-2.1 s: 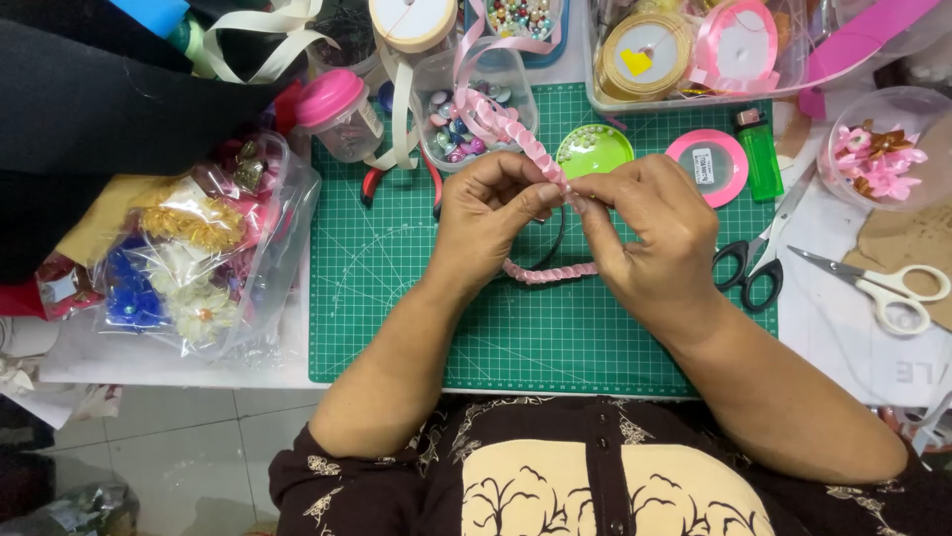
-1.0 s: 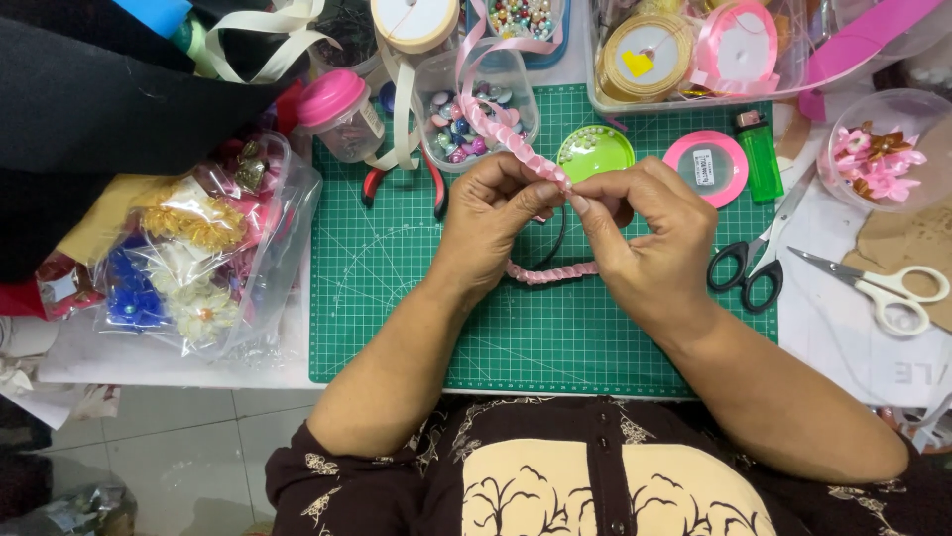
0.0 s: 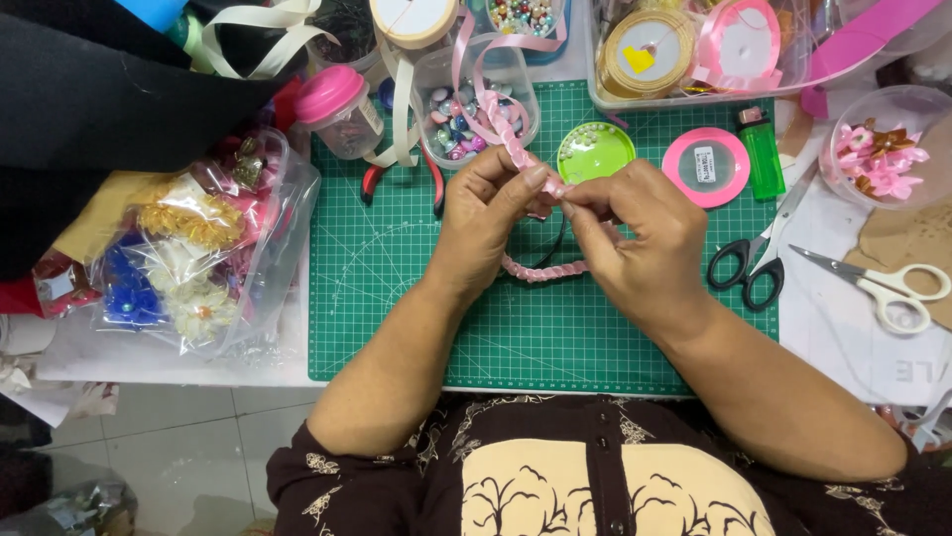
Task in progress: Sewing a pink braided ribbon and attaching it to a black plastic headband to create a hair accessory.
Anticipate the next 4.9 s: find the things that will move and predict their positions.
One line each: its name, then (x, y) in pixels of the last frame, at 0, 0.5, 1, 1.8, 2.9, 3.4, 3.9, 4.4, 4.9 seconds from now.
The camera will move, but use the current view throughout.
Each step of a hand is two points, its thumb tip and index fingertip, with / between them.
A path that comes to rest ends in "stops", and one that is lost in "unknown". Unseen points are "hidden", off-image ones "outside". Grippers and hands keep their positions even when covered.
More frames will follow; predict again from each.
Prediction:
pink braided ribbon: (550, 183) (551, 182) (553, 182) (557, 185) (576, 210) (577, 214) stops
sewing needle with thread: (562, 197) (564, 195) (566, 195) (571, 193) (585, 192) (624, 173) (755, 108) (891, 54) (925, 65)
left hand: (542, 170)/(544, 174) (539, 165)/(543, 166) (543, 170)/(546, 161) (553, 178)/(550, 157) (578, 197)/(581, 207) (579, 204)/(585, 217) (580, 215)/(582, 229) (583, 216)/(580, 232) (580, 213)/(590, 221)
right hand: (573, 192)/(568, 198) (575, 195)/(570, 195) (574, 192)/(571, 195) (577, 190)/(576, 190) (587, 178)/(583, 187) (652, 132)/(639, 150) (786, 70)/(788, 76) (904, 35)/(931, 16) outside/(943, 49)

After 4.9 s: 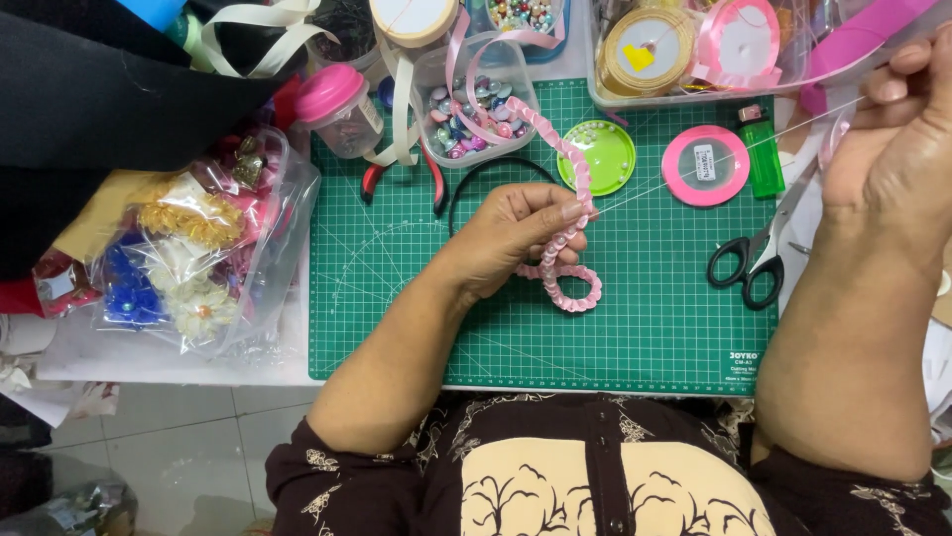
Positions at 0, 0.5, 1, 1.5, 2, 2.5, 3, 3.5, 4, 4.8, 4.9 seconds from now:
pink braided ribbon: (579, 217) (568, 207) (557, 203) stops
sewing needle with thread: (922, 63) (920, 60) (664, 153) (607, 144) (598, 141) (597, 142) (590, 145) (584, 145) (594, 143) (568, 181) (568, 180)
small pearl bead: hidden hidden hidden hidden hidden hidden hidden hidden (586, 140) (563, 178) (564, 177)
left hand: (579, 211)/(589, 219) (567, 196)/(586, 193) (556, 186)/(570, 191) (560, 179)/(569, 184) (560, 178)/(570, 186) (559, 178)/(569, 186) (560, 180)/(567, 189) (557, 176)/(564, 182) (548, 170)/(555, 176) stops
right hand: (950, 28)/(939, 46) (946, 29)/(940, 47) (687, 160)/(671, 152) (622, 148)/(617, 143) (618, 141)/(610, 138) (617, 145)/(609, 142) (613, 148)/(600, 141) (605, 144)/(594, 147) (604, 143)/(601, 138) (574, 179)/(570, 170) (573, 179)/(571, 169)

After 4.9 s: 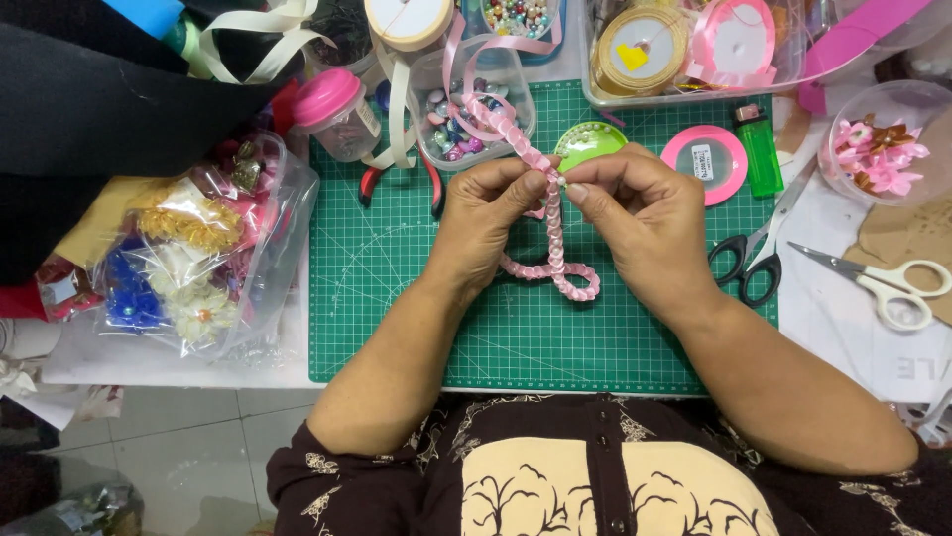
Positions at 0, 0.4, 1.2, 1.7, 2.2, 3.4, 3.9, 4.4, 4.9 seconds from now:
left hand: (550, 172)/(553, 173) (548, 172)/(552, 175) (564, 176)/(560, 193) (562, 176)/(555, 195) (560, 180)/(557, 192) (531, 152)/(546, 191) (534, 165)/(538, 147) stops
right hand: (568, 180)/(566, 171) (572, 186)/(567, 174) (567, 183)/(563, 174) (568, 186)/(565, 179) (575, 192)/(568, 186) stops

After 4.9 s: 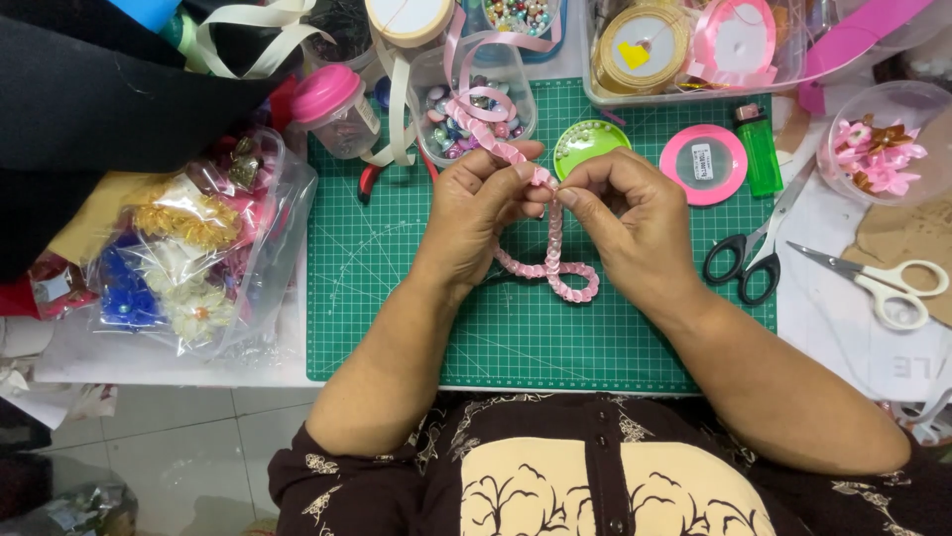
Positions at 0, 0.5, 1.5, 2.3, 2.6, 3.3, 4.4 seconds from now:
pink braided ribbon: (553, 199) (554, 200) (554, 203) (567, 207) (572, 208) (577, 213) (557, 206)
sewing needle with thread: (558, 189) (557, 188) (562, 195) (577, 195) (633, 155) (848, 57) (892, 22)
left hand: (531, 167)/(538, 145) (537, 169)/(540, 146) (549, 184)/(554, 145) (576, 212)/(577, 158) (576, 214)/(575, 172) (573, 227)/(578, 199) (556, 196)/(581, 194)
right hand: (566, 185)/(564, 189) (558, 187)/(561, 183) (547, 210)/(570, 189) (572, 180)/(573, 190) (664, 115)/(654, 133) (868, 36)/(848, 52) (862, 32)/(888, 11)

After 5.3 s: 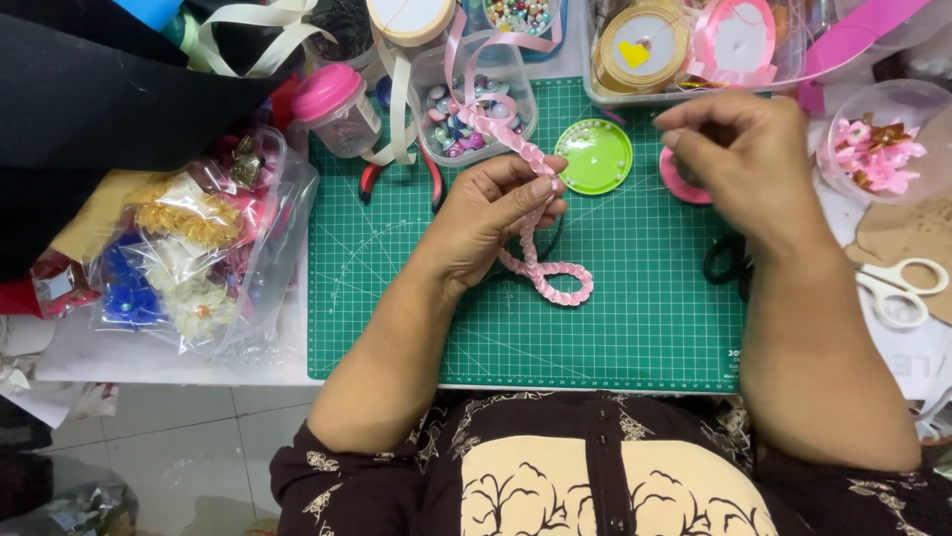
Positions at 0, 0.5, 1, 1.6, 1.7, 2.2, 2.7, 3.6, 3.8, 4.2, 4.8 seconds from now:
sewing needle with thread: (657, 130) (584, 139) (582, 142) (571, 141) (572, 140) (587, 146) (555, 174) stops
small pearl bead: hidden hidden hidden hidden hidden (579, 141) (551, 169) (551, 171) stops
left hand: (550, 187)/(562, 164) (530, 158)/(548, 148) (530, 158)/(546, 150) (530, 151)/(542, 149) (530, 152)/(542, 150) (528, 149)/(533, 157) (535, 157)/(537, 157) (541, 159)/(538, 153) (540, 162)/(539, 155) (549, 167)/(544, 156) (547, 167)/(544, 153)
right hand: (667, 131)/(660, 124) (596, 138)/(590, 130) (593, 138)/(587, 131) (590, 141)/(576, 141) (590, 141)/(577, 141) (600, 155)/(592, 133) (562, 181)/(556, 159) (565, 182)/(557, 163) (565, 180)/(558, 162) (560, 187)/(559, 173) (555, 186)/(556, 172)

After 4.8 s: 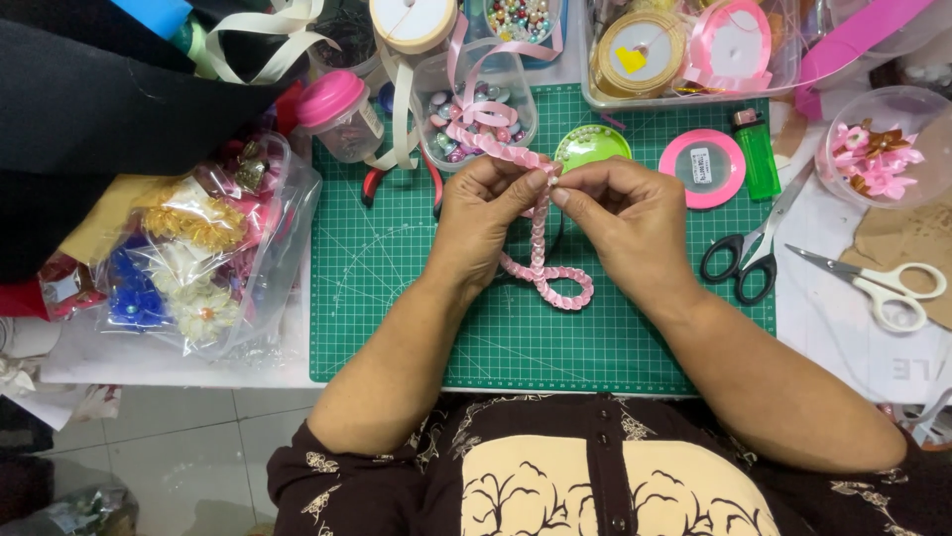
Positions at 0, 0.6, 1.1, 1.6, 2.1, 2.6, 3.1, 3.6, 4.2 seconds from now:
pink braided ribbon: (541, 203) (545, 202) (550, 200) (559, 204) (566, 216) stops
sewing needle with thread: (555, 185) (558, 189) (563, 190) (567, 195) (575, 201) (654, 152) (797, 63) (862, 37) (874, 42)
left hand: (546, 172)/(542, 158) (554, 177)/(550, 163) (557, 179)/(554, 171) (558, 184)/(557, 184) (575, 204)/(573, 207) (570, 216)/(568, 219) (564, 220)/(562, 225) (558, 198)/(569, 215) (566, 208)/(580, 216)
right hand: (553, 191)/(554, 177) (554, 191)/(565, 179) (560, 199)/(570, 163) (561, 202)/(569, 161) (573, 188)/(574, 184) (692, 99)/(688, 111) (792, 55)/(825, 33) (842, 43)/(856, 27) (876, 33)/(887, 26)

